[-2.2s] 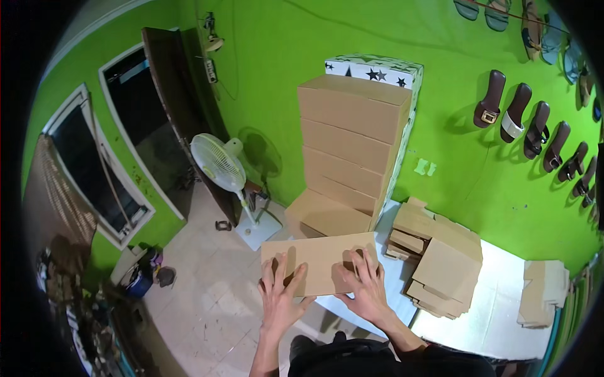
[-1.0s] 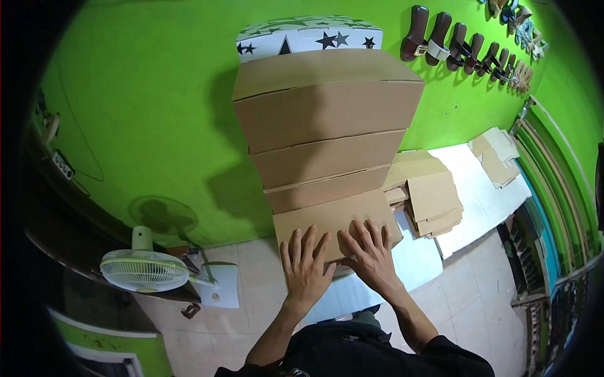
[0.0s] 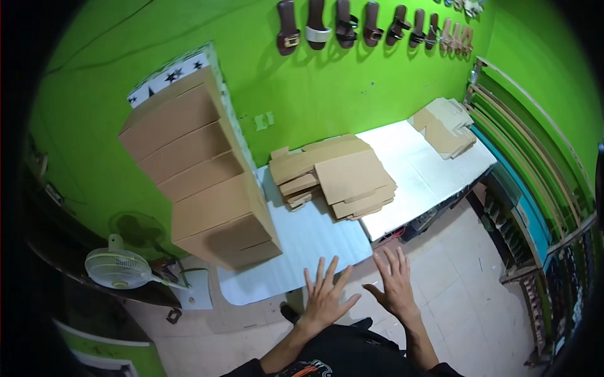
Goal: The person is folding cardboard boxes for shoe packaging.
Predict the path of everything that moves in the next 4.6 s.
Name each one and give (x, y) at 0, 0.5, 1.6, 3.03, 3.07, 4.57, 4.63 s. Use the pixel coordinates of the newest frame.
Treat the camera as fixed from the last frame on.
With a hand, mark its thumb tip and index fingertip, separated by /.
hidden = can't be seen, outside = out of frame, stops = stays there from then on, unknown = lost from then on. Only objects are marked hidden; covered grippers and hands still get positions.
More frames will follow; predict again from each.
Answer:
foldable brown cardboard box blank: (442, 134) (442, 134) (442, 134) (447, 134) (447, 134) (426, 152) (426, 153)
left hand: (359, 296)/(350, 268) (445, 267)/(445, 239) (457, 179)/(446, 168) (444, 172)/(440, 168) (443, 171)/(440, 169) (422, 185)/(422, 185) (421, 185)/(421, 186)
right hand: (366, 287)/(375, 255) (451, 268)/(466, 242) (466, 162)/(466, 155) (460, 149)/(462, 151) (461, 150)/(462, 153) (427, 160)/(422, 156) (429, 161)/(425, 158)

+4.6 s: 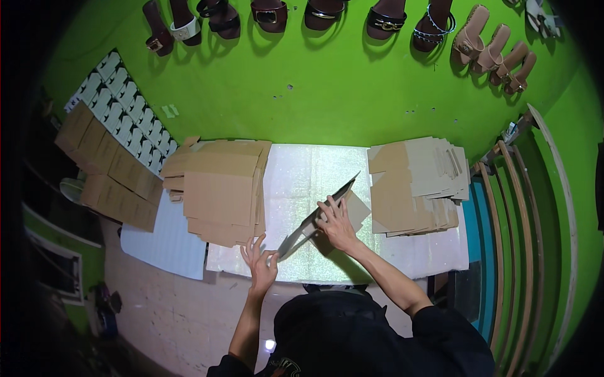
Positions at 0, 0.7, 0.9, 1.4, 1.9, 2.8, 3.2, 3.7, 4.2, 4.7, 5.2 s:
foldable brown cardboard box blank: (320, 217) (337, 243) (339, 248) (343, 250) (344, 251) (338, 210) (336, 241) (344, 240) (349, 239) (344, 237) (343, 237)
left hand: (275, 256)/(274, 256) (280, 252)/(280, 255) (283, 264)/(281, 266) (279, 258)/(276, 260) (284, 260)/(274, 260) (292, 239)/(288, 238) (293, 264)/(288, 264) (319, 278)/(319, 263) (330, 287)/(329, 277) (312, 259)/(304, 251) (329, 282)/(318, 263)
right hand: (324, 229)/(320, 223) (355, 264)/(356, 263) (359, 269)/(362, 265) (387, 256)/(392, 256) (389, 253)/(397, 254) (378, 232)/(381, 231) (369, 258)/(375, 257) (355, 273)/(356, 257) (359, 277)/(352, 271) (366, 272)/(361, 266) (364, 275)/(357, 266)

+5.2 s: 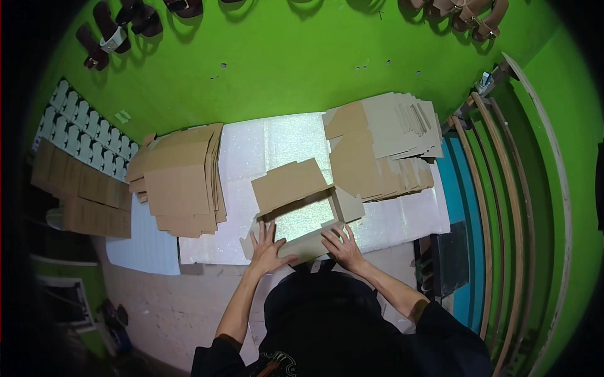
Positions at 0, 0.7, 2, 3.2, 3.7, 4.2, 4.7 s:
left hand: (295, 260)/(283, 241) (290, 248)/(278, 238) (268, 232)/(246, 213) (263, 236)/(253, 212) (266, 224)/(262, 204) (274, 238)/(268, 220) (254, 241)/(241, 232)
right hand: (332, 249)/(323, 241) (314, 246)/(312, 226) (329, 237)/(331, 231) (342, 215)/(348, 192) (325, 215)/(331, 195) (328, 227)/(332, 213) (327, 227)/(331, 214)

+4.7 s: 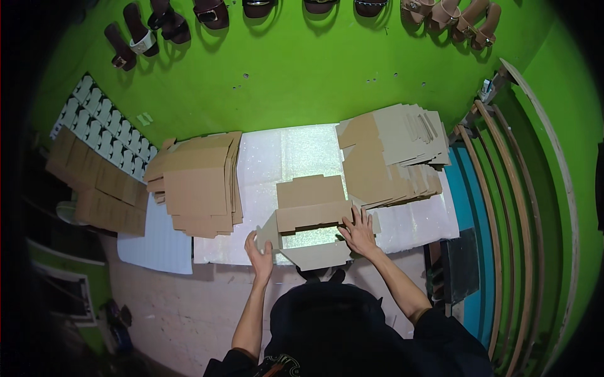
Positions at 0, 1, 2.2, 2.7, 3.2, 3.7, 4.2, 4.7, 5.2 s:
left hand: (268, 242)/(256, 233) (302, 245)/(295, 232) (300, 247)/(292, 233) (295, 246)/(287, 230) (297, 244)/(283, 224) (290, 232)/(276, 216) (281, 233)/(271, 218) (317, 229)/(321, 213) (320, 229)/(323, 222)
right hand: (339, 230)/(343, 218) (337, 230)/(342, 217) (322, 221)/(324, 205) (322, 221)/(325, 206) (321, 224)/(324, 206) (318, 226)/(324, 208) (353, 221)/(366, 208) (359, 232)/(365, 216) (328, 245)/(331, 225)

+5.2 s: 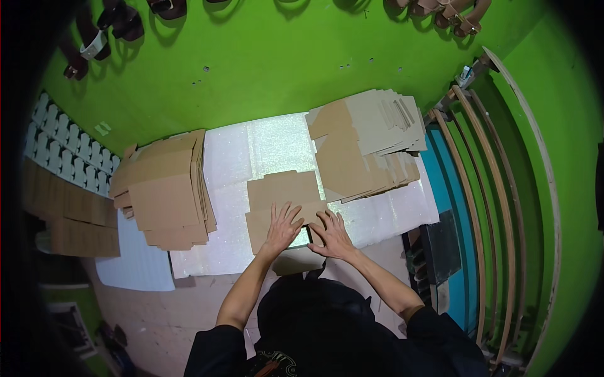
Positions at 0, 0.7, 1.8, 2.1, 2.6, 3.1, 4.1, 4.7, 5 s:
left hand: (301, 228)/(302, 220) (278, 218)/(274, 204) (260, 265)/(254, 246) (263, 258)/(253, 243) (278, 253)/(274, 232) (285, 250)/(280, 231) (280, 228)/(272, 209) (280, 226)/(269, 203) (276, 255)/(273, 209)
right hand: (311, 244)/(312, 224) (322, 232)/(338, 214) (329, 250)/(331, 225) (325, 245)/(332, 224) (321, 239)/(333, 224) (304, 246)/(303, 223) (295, 231)/(298, 206) (295, 224)/(298, 200) (312, 249)/(301, 203)

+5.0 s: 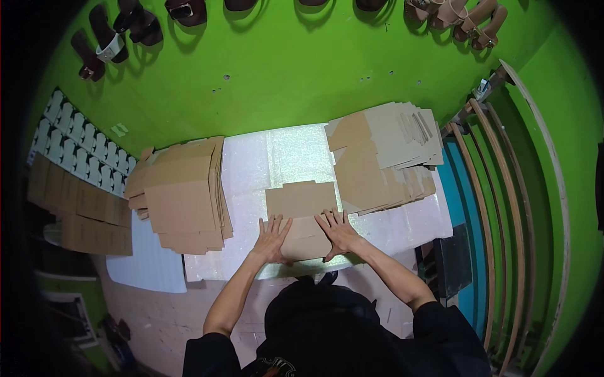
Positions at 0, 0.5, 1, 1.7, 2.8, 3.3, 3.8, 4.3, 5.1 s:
foldable brown cardboard box blank: (304, 224) (300, 205) (304, 215) (307, 250) (308, 248) (310, 257) (308, 251) stops
left hand: (290, 264)/(290, 219) (287, 241)/(289, 209) (298, 249)/(286, 230) (299, 280)/(294, 249) (282, 251)/(276, 250) (285, 300)/(284, 295) (288, 297)/(289, 282) (307, 281)/(301, 262) (304, 249)/(293, 232)
right hand: (327, 259)/(318, 214) (322, 234)/(313, 203) (320, 246)/(324, 226) (326, 273)/(320, 245) (333, 242)/(341, 238) (340, 293)/(343, 287) (335, 284)/(334, 270) (326, 273)/(328, 261) (314, 272)/(316, 253)

